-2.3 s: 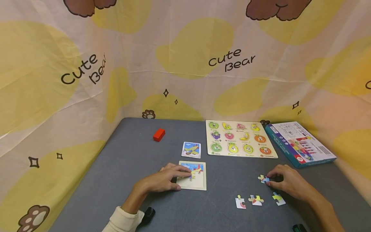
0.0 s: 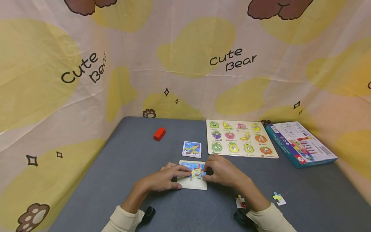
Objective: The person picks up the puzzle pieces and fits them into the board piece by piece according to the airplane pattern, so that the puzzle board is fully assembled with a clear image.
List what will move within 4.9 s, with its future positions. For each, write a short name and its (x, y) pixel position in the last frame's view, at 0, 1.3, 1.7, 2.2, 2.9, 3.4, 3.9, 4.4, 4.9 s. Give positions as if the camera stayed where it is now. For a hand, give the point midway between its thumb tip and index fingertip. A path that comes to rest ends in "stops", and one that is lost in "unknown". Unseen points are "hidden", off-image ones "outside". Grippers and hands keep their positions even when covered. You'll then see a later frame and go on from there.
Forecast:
right hand: (202, 176) (198, 176) (198, 177) (198, 175) (208, 179) (230, 192) (240, 205) stops

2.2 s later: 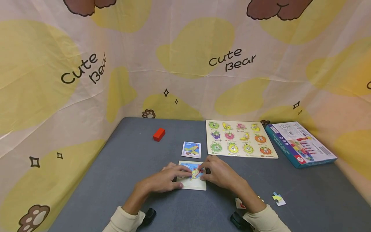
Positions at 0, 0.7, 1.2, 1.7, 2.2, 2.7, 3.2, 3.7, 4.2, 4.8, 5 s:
white jigsaw piece with red wheel: (240, 204) (240, 204) (240, 204) (240, 203) (240, 203) (240, 201) (237, 196) (227, 192) (212, 187) (195, 182) (190, 182)
right hand: (198, 175) (208, 180) (230, 193) (239, 205) (239, 207) (238, 206) (237, 201) (226, 195) (213, 190) (195, 183) (190, 182)

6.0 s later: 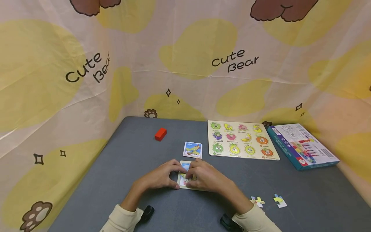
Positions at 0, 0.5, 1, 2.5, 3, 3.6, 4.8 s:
right hand: (185, 183) (182, 182) (182, 183) (182, 182) (184, 181) (183, 181) (225, 187)

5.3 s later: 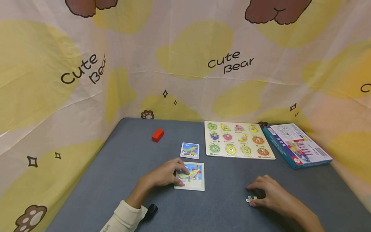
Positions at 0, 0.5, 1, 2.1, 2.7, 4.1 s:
white, yellow and red jigsaw piece: (252, 200) (253, 201) (252, 202) (226, 189) (197, 183) (190, 183)
right hand: (246, 199) (254, 205) (253, 205) (226, 192) (199, 183) (190, 184)

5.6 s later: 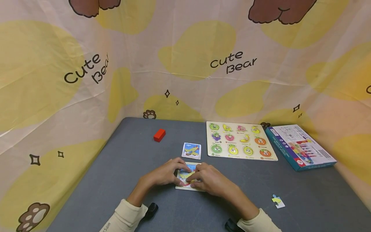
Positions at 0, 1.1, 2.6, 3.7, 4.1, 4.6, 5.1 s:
white jigsaw piece with yellow stripe and blue tab: (278, 202) (278, 202) (278, 201) (279, 202) (275, 199) (253, 190) (228, 185)
right hand: (187, 185) (195, 178) (275, 200) (281, 205) (276, 203) (253, 196) (229, 189)

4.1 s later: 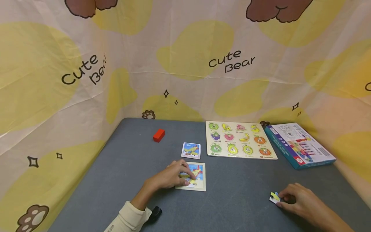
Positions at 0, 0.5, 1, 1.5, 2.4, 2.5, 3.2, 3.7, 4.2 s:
white jigsaw piece with yellow stripe and blue tab: (275, 198) (253, 190) (228, 184) (208, 182) (199, 183) stops
right hand: (276, 202) (253, 195) (229, 188) (209, 184) (200, 185) (200, 185) (196, 185) (197, 184) (199, 182)

